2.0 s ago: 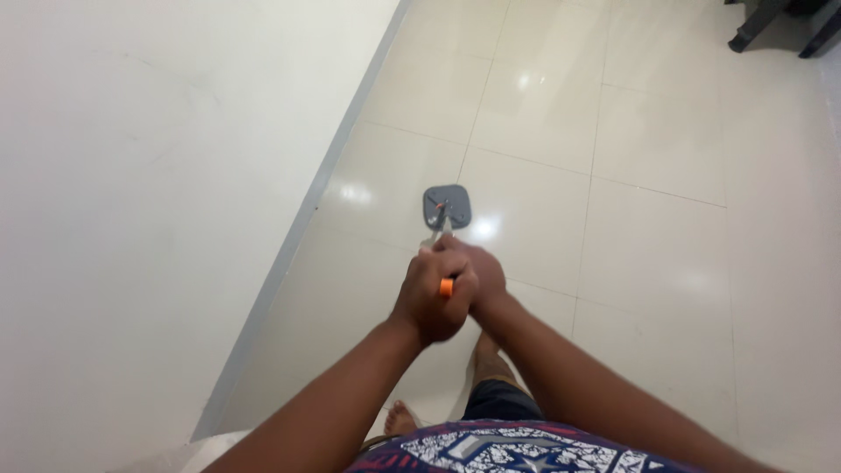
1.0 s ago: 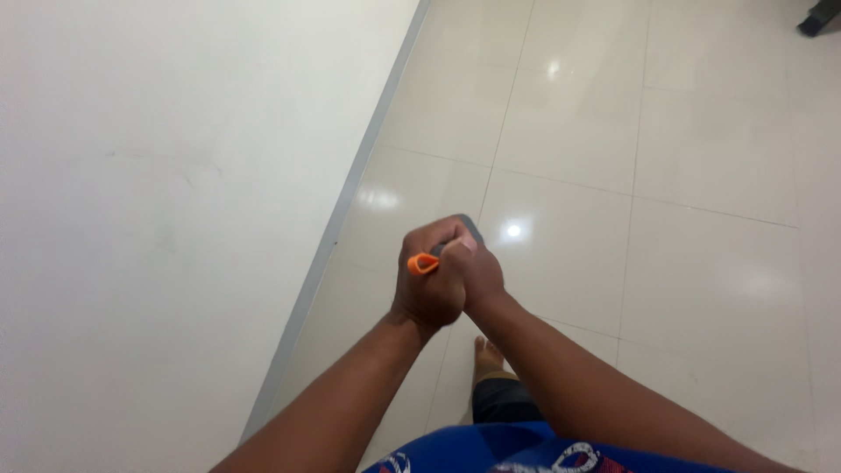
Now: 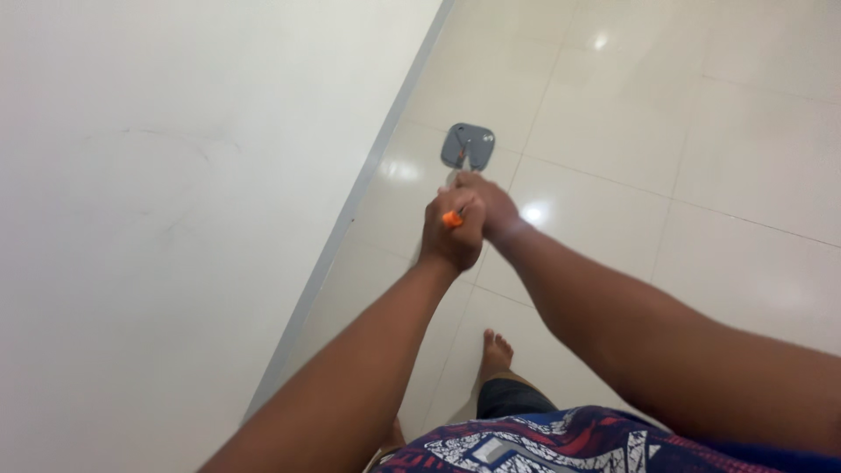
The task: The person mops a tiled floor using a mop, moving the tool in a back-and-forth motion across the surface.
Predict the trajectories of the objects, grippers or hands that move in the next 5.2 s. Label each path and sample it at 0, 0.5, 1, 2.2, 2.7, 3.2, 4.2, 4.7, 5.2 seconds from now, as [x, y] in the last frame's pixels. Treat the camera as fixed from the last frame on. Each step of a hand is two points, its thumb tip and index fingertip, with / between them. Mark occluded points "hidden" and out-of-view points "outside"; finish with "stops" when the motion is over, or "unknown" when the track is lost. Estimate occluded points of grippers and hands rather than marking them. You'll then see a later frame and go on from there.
grey flat mop with orange loop: [465, 164] [457, 191] [460, 175] [475, 166] [466, 186] [464, 180] [461, 162] [444, 182] [438, 183]
left hand: [471, 201]/[471, 220] [468, 229]/[465, 250] [454, 221]/[453, 235] [493, 198]/[489, 212] [484, 226]/[476, 241] [482, 215]/[476, 232] [484, 172]/[477, 177] [466, 221]/[460, 219] [463, 228]/[456, 228]
right hand: [443, 199]/[457, 198] [433, 226]/[452, 234] [434, 235]/[438, 220] [461, 189]/[464, 193] [436, 219]/[457, 229] [452, 226]/[453, 218] [454, 175]/[456, 177] [434, 209]/[438, 210] [431, 234]/[433, 232]

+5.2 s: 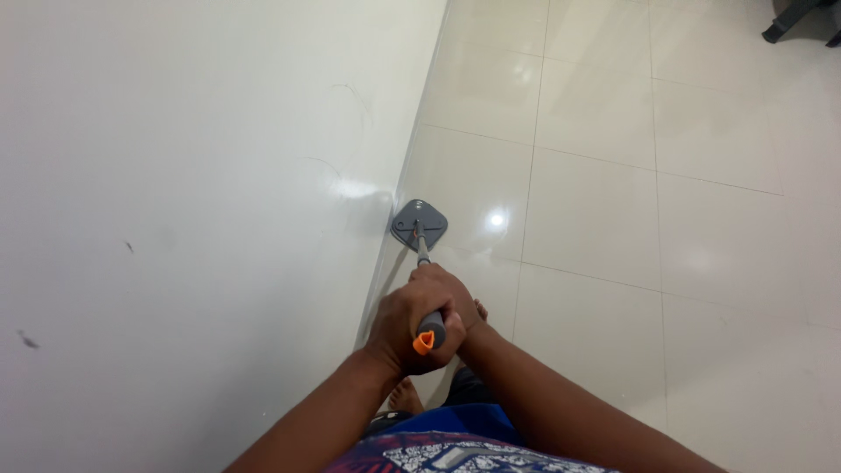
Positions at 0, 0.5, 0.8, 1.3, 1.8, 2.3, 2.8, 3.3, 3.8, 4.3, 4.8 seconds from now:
grey flat mop with orange loop: [423, 254] [438, 242] [448, 236] [443, 233] [450, 247] [446, 269] [456, 249] [460, 246] [456, 237] [462, 267] [456, 245]
left hand: [451, 321]/[443, 318] [458, 321]/[452, 317] [464, 310]/[461, 305] [458, 304]/[451, 299] [462, 324]/[454, 321] [449, 363]/[441, 357] [453, 338]/[450, 332] [459, 304]/[458, 301] [486, 308]/[478, 300] [472, 348]/[466, 343] [459, 312]/[454, 308]
right hand: [412, 300]/[414, 296] [425, 293]/[423, 280] [434, 280]/[433, 272] [428, 281]/[437, 276] [429, 284]/[432, 278] [419, 318]/[424, 313] [430, 303]/[435, 299] [435, 280]/[441, 277] [457, 262]/[455, 264] [440, 308]/[445, 309] [433, 290]/[438, 288]

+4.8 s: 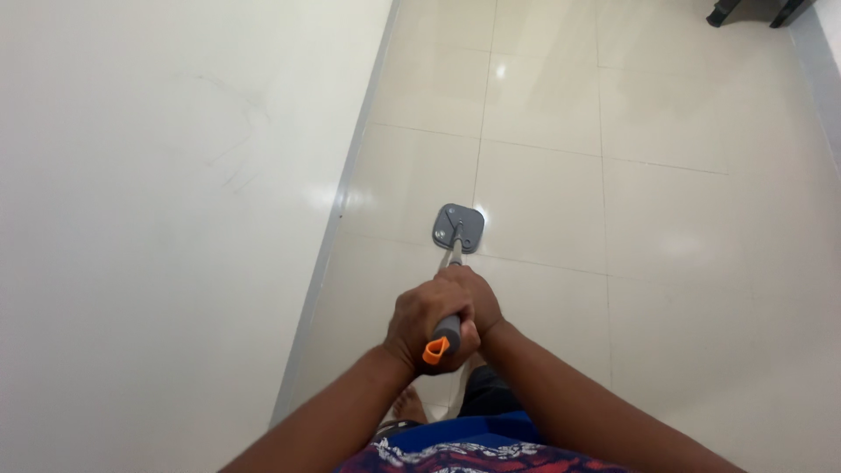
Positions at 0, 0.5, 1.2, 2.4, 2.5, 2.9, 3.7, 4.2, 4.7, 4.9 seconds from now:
grey flat mop with orange loop: [456, 255] [463, 243] [463, 236] [458, 247] [460, 244] [458, 240] [462, 241] [472, 241] [480, 231] [483, 231]
left hand: [464, 325]/[459, 322] [469, 331]/[465, 322] [477, 301]/[469, 297] [463, 313]/[460, 305] [466, 312]/[464, 304] [483, 307]/[479, 293] [472, 314]/[466, 310] [468, 323]/[464, 313] [469, 301]/[470, 297] [471, 294]/[472, 289]
right hand: [436, 301]/[442, 299] [441, 286]/[445, 284] [445, 266]/[442, 261] [438, 286]/[437, 284] [439, 282]/[439, 280] [460, 260]/[448, 257] [445, 279]/[449, 284] [448, 290]/[452, 288] [450, 276]/[454, 272] [450, 275]/[456, 274]

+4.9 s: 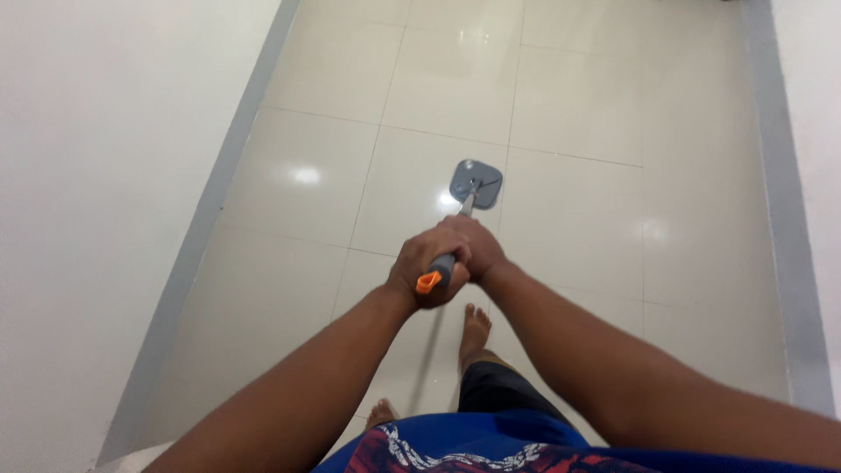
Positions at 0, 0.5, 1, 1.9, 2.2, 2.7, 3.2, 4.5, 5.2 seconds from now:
left hand: [457, 266]/[457, 262] [466, 267]/[463, 260] [476, 276]/[474, 266] [476, 278]/[477, 268] [474, 267]/[476, 261] [479, 260]/[479, 255] [477, 271]/[475, 264] [483, 264]/[478, 257] [490, 244]/[484, 242]
right hand: [437, 252]/[442, 251] [440, 244]/[447, 240] [446, 247]/[452, 251] [446, 259]/[449, 254] [445, 248]/[450, 249] [450, 241]/[451, 234] [451, 235]/[450, 230] [449, 233]/[456, 235] [466, 196]/[463, 209]

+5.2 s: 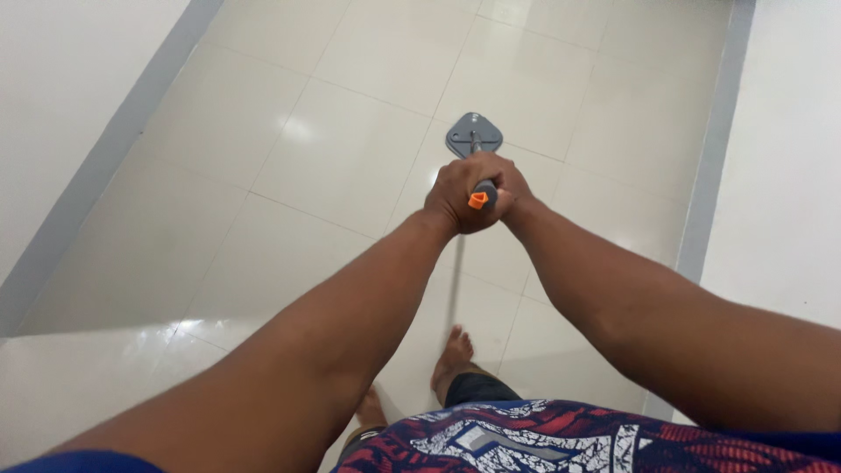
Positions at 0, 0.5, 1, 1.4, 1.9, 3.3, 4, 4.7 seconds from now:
grey flat mop with orange loop: [476, 148] [475, 148] [478, 151] [472, 140] [476, 152] [470, 137] [472, 125] [481, 145]
left hand: [499, 194]/[493, 193] [503, 194]/[496, 188] [511, 196]/[504, 191] [519, 161]/[507, 162] [499, 197]/[496, 199] [539, 133]/[531, 150] [529, 124]/[514, 144] [532, 166]/[517, 177]
right hand: [478, 160]/[474, 171] [469, 186]/[470, 188] [471, 193]/[473, 192] [467, 177]/[467, 178] [463, 192]/[465, 195] [489, 147]/[481, 155] [484, 159]/[473, 173] [486, 168]/[472, 175]

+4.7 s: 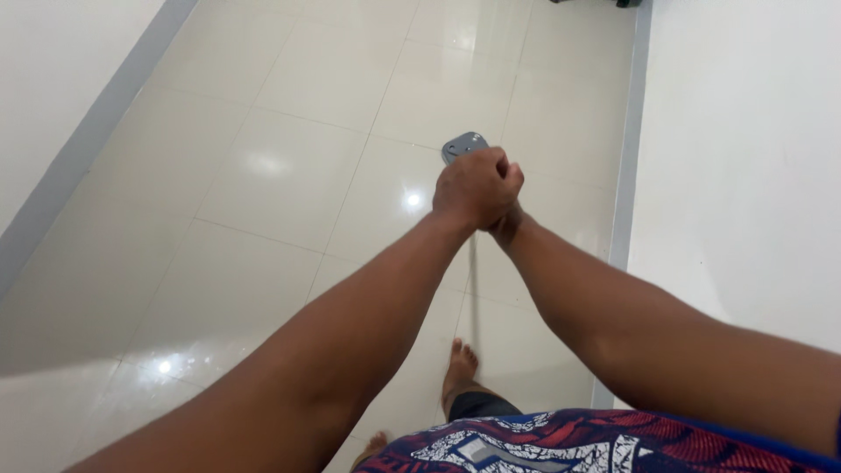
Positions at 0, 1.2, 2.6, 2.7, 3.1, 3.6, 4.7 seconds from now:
grey flat mop with orange loop: [464, 148] [462, 154] [488, 151] [486, 153] [477, 154] [469, 158] [492, 153]
left hand: [516, 165]/[502, 176] [531, 153]/[517, 173] [520, 183]/[505, 195] [521, 179]/[507, 190] [533, 183]/[513, 201] [531, 186]/[509, 204] [525, 194]/[511, 206]
right hand: [470, 172]/[456, 180] [490, 187]/[470, 195] [462, 225]/[446, 246] [464, 225]/[447, 241] [490, 206]/[472, 212] [514, 202]/[487, 202] [489, 191]/[471, 199]

